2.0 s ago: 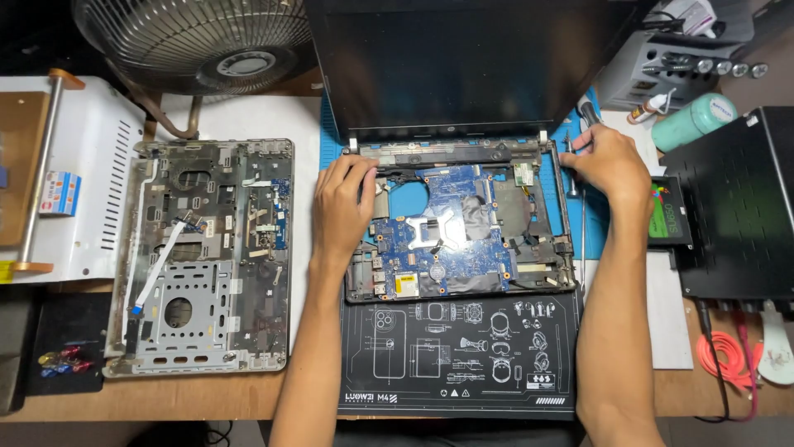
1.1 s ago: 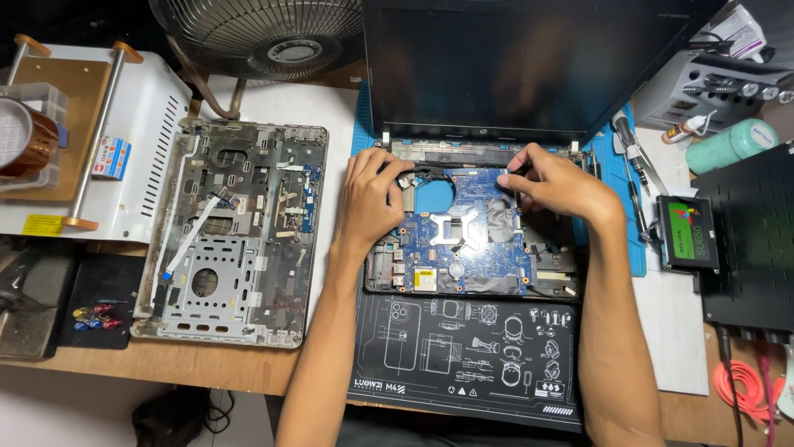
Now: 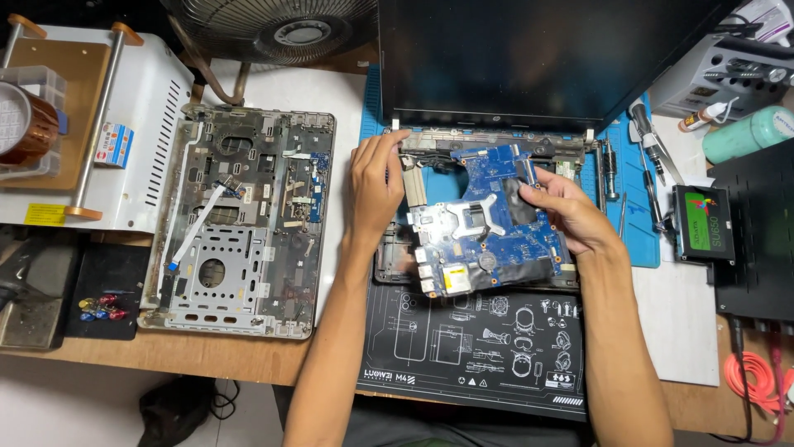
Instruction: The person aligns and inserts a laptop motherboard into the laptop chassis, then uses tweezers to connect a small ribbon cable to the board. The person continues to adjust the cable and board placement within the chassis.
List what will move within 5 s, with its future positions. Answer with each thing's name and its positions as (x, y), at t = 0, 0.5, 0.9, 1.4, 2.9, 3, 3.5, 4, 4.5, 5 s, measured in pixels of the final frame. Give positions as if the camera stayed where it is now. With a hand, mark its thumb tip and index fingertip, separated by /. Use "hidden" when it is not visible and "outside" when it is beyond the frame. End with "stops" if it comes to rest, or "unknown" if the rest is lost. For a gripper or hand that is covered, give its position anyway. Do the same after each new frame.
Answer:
blue laptop motherboard: (485, 223) (493, 249) (493, 252) (489, 247) (454, 217) stops
black display cable with connector: (428, 158) (431, 158) (424, 159) (422, 114) (399, 104) (407, 105) (392, 103) (421, 111) hidden hidden
left hand: (390, 149)/(410, 136) (395, 157)/(415, 175) (388, 160)/(417, 158) (389, 157)/(415, 142) (371, 130)/(407, 123) (385, 131)/(416, 128) (363, 129)/(401, 126) (414, 147)/(419, 136) (455, 144)/(446, 145) (483, 132)/(476, 138)
right hand: (520, 191)/(506, 173) (511, 194)/(494, 190) (512, 196)/(499, 195) (510, 190)/(501, 190) (494, 183)/(494, 178) (493, 185)/(492, 177) (494, 185)/(493, 178) (494, 182)/(492, 181) (493, 179)/(485, 180) (498, 180)/(492, 179)

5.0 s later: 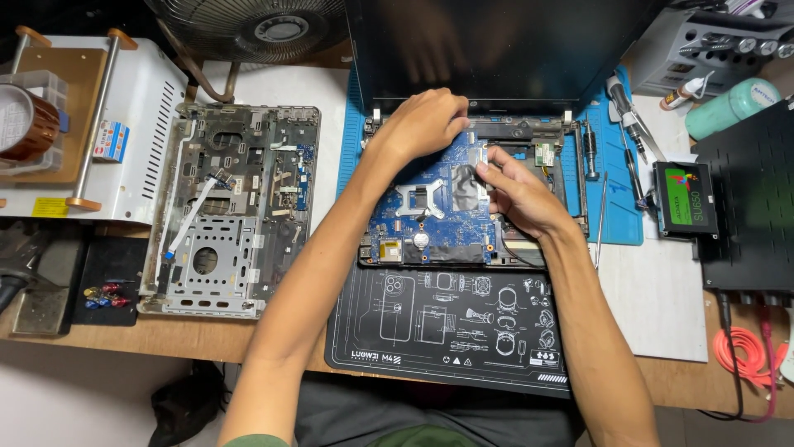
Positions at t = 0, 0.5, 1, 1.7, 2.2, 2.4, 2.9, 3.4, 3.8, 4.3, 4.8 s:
left hand: (463, 121)/(457, 127) (491, 118)/(443, 122) (512, 103)/(461, 135) (503, 104)/(438, 125) (486, 108)/(434, 122) (450, 124)/(436, 131) (427, 118)/(438, 130) (425, 120)/(439, 131) (405, 136)/(435, 128) (395, 154)/(439, 127) (396, 145)/(439, 130)

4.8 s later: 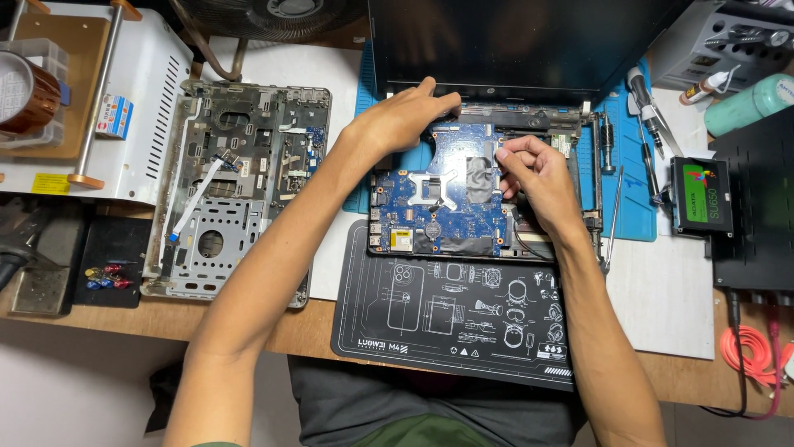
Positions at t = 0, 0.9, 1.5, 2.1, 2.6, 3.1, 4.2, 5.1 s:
left hand: (406, 133)/(451, 119) (412, 135)/(457, 121) (422, 135)/(458, 128) (433, 132)/(458, 122) (412, 126)/(462, 111) (409, 126)/(465, 111) (446, 130)/(470, 121) (444, 177)/(452, 153)
right hand: (498, 152)/(496, 153) (496, 154)/(497, 153) (494, 157)/(505, 143) stops

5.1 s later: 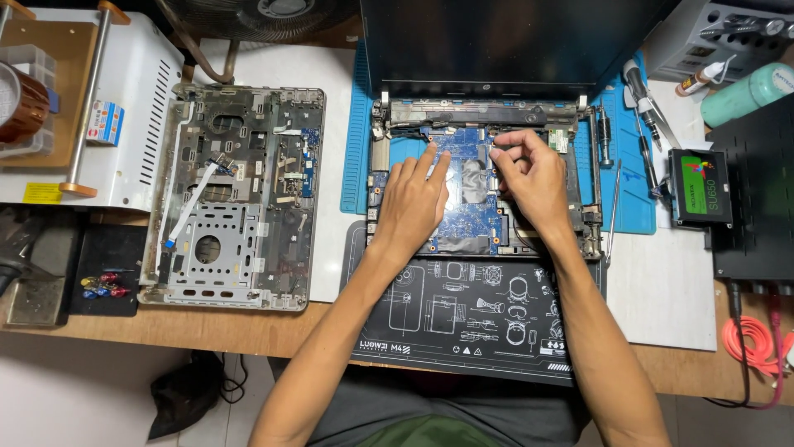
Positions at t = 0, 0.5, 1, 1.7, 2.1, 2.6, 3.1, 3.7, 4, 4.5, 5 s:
black display cable with connector: (409, 130) (409, 130) (409, 130) (409, 130) (421, 125) (434, 121) (444, 130) (443, 134) stops
left hand: (439, 179)/(447, 155) (443, 190)/(448, 169) (460, 215)/(457, 178) (375, 157)/(374, 127) (427, 128)/(421, 83) (439, 121)/(445, 97) (438, 125)/(444, 125) (434, 132)/(435, 131) (437, 146)/(436, 138) (442, 149)/(447, 140) (438, 146)/(442, 136)
right hand: (497, 155)/(498, 143) (495, 155)/(502, 141) (494, 154)/(504, 143) (490, 155)/(507, 136) (488, 155)/(506, 137) (485, 158)/(505, 139) (484, 137)/(484, 129) (465, 140)/(466, 138) (464, 143)/(461, 138) (464, 146)/(461, 144) (462, 160)/(460, 148)

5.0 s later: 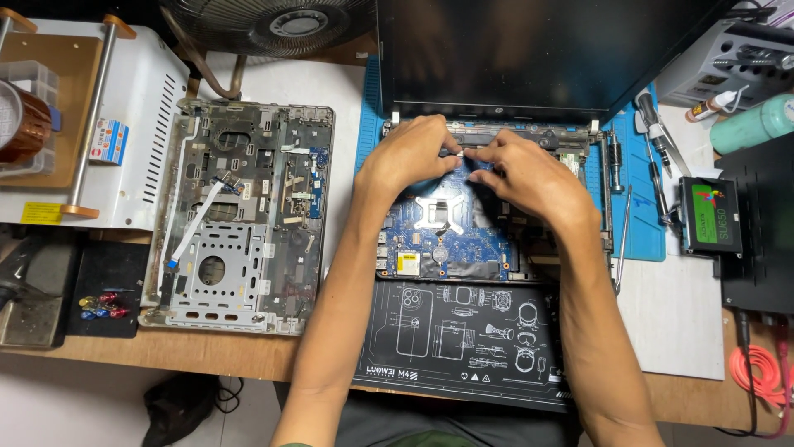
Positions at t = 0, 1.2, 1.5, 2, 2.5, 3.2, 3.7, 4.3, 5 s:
black display cable with connector: (452, 151) (452, 152) (452, 152) (450, 150) (443, 148) (440, 147) (439, 153) (434, 151) (451, 156)
left hand: (450, 162)/(454, 152) (448, 159)/(448, 151) (451, 161)/(454, 150) (443, 155)/(448, 151) (428, 145)/(424, 154) (413, 144)/(414, 153) (438, 153)/(436, 158) (411, 133)/(414, 142) (445, 155)/(450, 153)
right hand: (475, 177)/(472, 165) (469, 193)/(467, 163) (467, 192)/(465, 164) (468, 156)/(465, 151) (467, 151)/(471, 149) (470, 146)/(468, 142) (479, 150)/(466, 149) (461, 150)/(461, 147) (478, 155)/(470, 155)

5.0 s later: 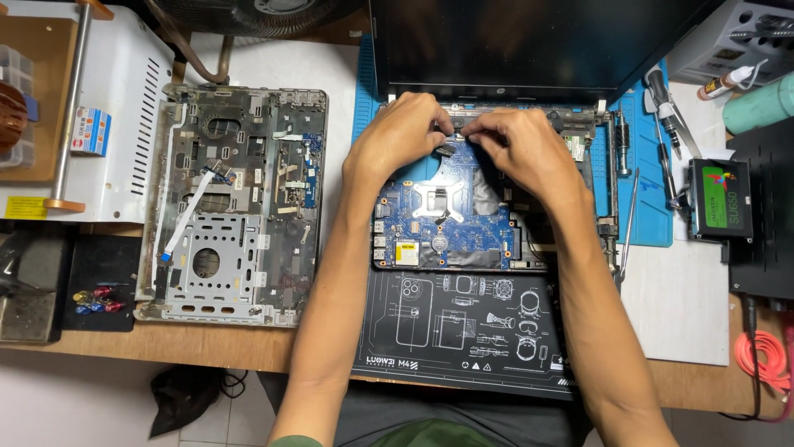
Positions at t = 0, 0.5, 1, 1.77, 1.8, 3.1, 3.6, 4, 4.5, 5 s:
right hand: (475, 139)/(466, 139) (478, 160)/(469, 167) (474, 143)/(469, 142) (472, 145)/(468, 140) (472, 145)/(468, 139) (475, 145)/(474, 141) (475, 146)/(472, 140) (475, 144)/(470, 143) (473, 147)/(471, 152) (472, 146)/(472, 142)

